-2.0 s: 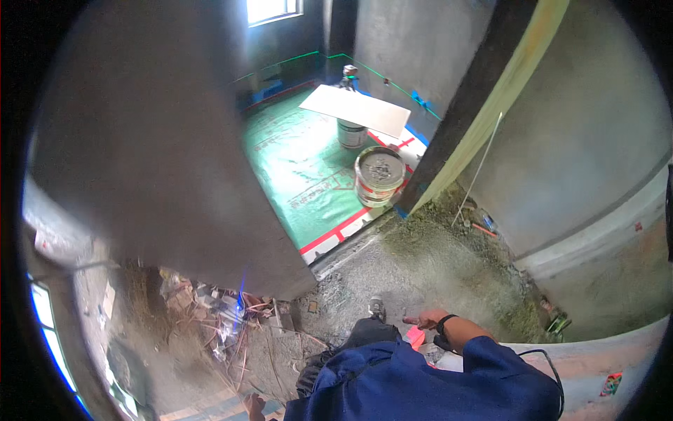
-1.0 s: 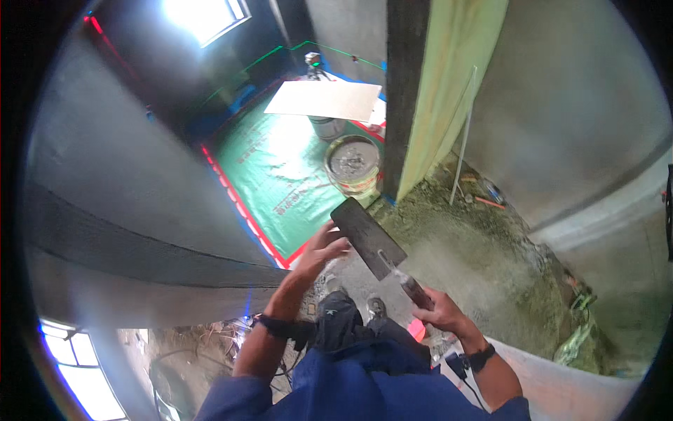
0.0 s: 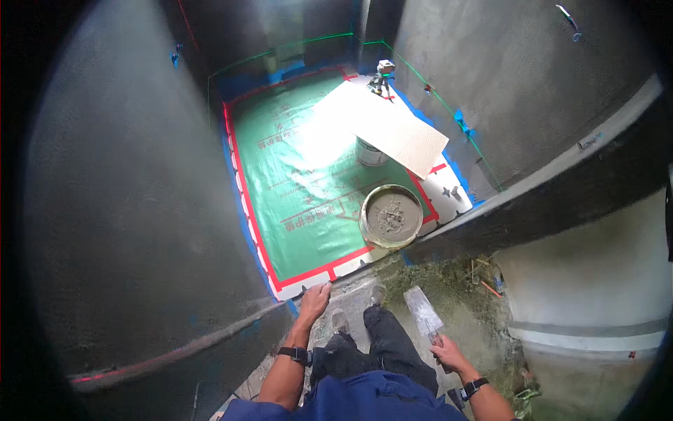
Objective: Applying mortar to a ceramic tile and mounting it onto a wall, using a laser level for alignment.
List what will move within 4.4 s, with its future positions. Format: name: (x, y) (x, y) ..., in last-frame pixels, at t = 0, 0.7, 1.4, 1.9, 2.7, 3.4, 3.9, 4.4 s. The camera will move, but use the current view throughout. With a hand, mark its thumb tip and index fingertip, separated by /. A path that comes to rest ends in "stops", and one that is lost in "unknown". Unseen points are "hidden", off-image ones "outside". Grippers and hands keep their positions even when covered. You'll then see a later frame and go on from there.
flat rectangular metal trowel: (427, 319) (421, 232) (409, 182) (409, 185) (411, 189) (411, 182) (407, 185) (424, 172)
left hand: (330, 286)/(327, 293) (301, 194)/(295, 200) (331, 106)/(328, 108) (344, 93)/(345, 92) (335, 114)/(340, 117) (410, 122)/(413, 123) (501, 82)/(489, 84) (489, 66)/(477, 67)
right hand: (433, 348)/(436, 345) (428, 255)/(433, 254) (398, 192)/(404, 201) (399, 193)/(398, 198) (397, 178)/(396, 183) (406, 177)/(404, 181) (394, 177)/(391, 185) (410, 167)/(409, 170)

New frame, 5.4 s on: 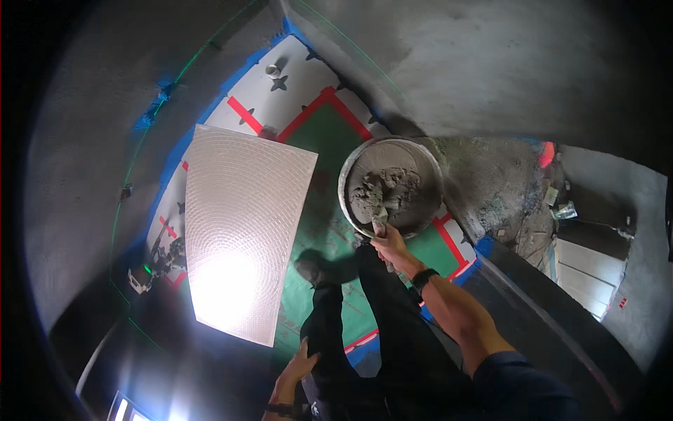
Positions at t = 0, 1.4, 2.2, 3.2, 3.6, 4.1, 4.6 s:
flat rectangular metal trowel: (376, 214) (270, 262) (394, 210) (384, 266) (256, 304) (419, 207) (391, 214)
left hand: (323, 354)/(307, 338) (267, 326)/(241, 318) (266, 314)/(236, 301) (261, 327)/(238, 314) (282, 344)/(261, 335) (291, 352)/(283, 344) (322, 333)/(315, 325)
right hand: (377, 242)/(382, 239) (301, 308)/(301, 297) (401, 230)/(404, 226) (383, 306)/(389, 301) (292, 336)/(294, 331) (446, 238)/(450, 230) (401, 231)/(406, 225)

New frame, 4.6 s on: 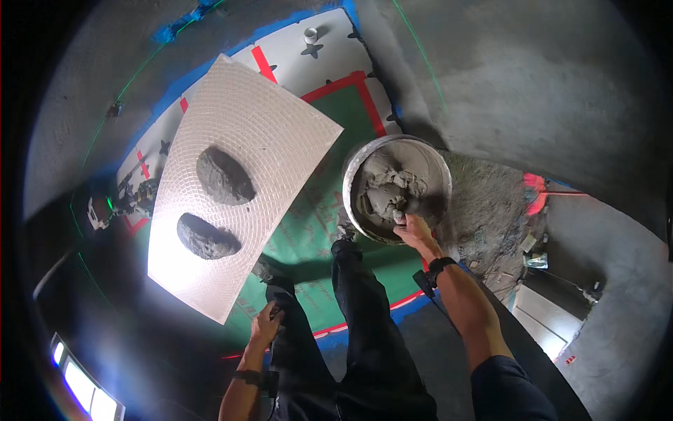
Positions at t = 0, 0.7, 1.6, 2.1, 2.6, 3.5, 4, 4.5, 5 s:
flat rectangular metal trowel: (393, 205) (376, 260) (424, 204) (390, 224) (402, 240) (387, 220) (382, 220) (411, 230) (218, 296)
left hand: (284, 313)/(277, 302) (260, 331)/(255, 319) (263, 313)/(262, 303) (273, 315)/(268, 306) (263, 314)/(260, 303) (258, 347)/(254, 339) (285, 340)/(285, 339) (272, 358)/(272, 353) (266, 368)/(267, 358)
right hand: (399, 226)/(405, 221) (376, 311)/(383, 303) (440, 228)/(443, 223) (398, 249)/(403, 246) (403, 280)/(409, 280) (417, 268)/(422, 256) (400, 237)/(404, 233) (410, 274)/(415, 267) (248, 334)/(249, 326)

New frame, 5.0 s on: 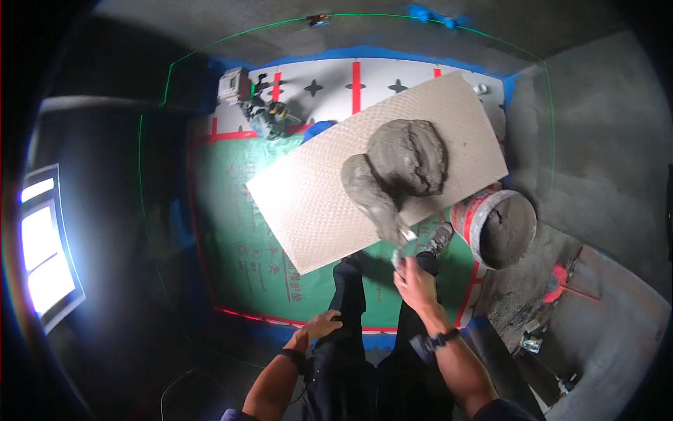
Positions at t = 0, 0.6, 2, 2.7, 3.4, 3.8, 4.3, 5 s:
flat rectangular metal trowel: (389, 223) (525, 240) (466, 255) (494, 244) (518, 236) (513, 304) (521, 307) (514, 332)
left hand: (343, 324)/(341, 315) (351, 316)/(345, 314) (354, 305)/(349, 309) (331, 295)/(327, 297) (468, 255)/(461, 256) (467, 235)/(463, 233) (536, 263)/(534, 259) (522, 275)/(521, 273)
right hand: (402, 271)/(412, 263) (529, 274)/(534, 266) (464, 300)/(473, 291) (478, 276)/(483, 271) (504, 257)/(500, 259) (502, 317)/(493, 315) (524, 299)/(521, 293) (517, 323)/(514, 320)

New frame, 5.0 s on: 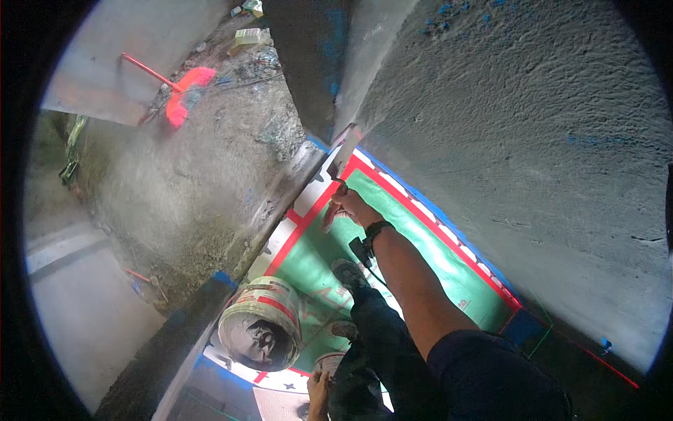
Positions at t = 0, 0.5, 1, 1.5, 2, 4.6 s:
flat rectangular metal trowel: (341, 162) (345, 168) (354, 156) (345, 148) (339, 137) hidden
left hand: (326, 372)/(327, 375) (332, 372)/(333, 376) (335, 374)/(336, 377) (327, 372)/(328, 373) (305, 352)/(306, 353) unknown
right hand: (331, 196)/(332, 196) (336, 222)/(338, 215) (342, 209)/(342, 203) (329, 203)/(330, 197) (324, 206)/(327, 192) (427, 311)/(427, 292)

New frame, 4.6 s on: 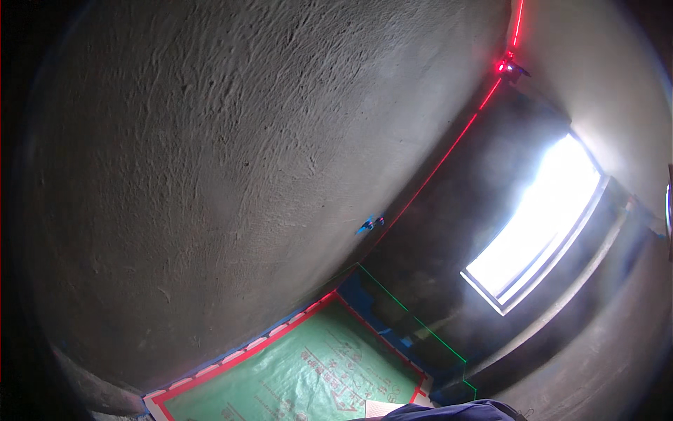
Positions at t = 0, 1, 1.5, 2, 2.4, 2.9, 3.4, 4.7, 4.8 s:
flat rectangular metal trowel: hidden hidden hidden outside outside outside outside (189, 407) (189, 407)

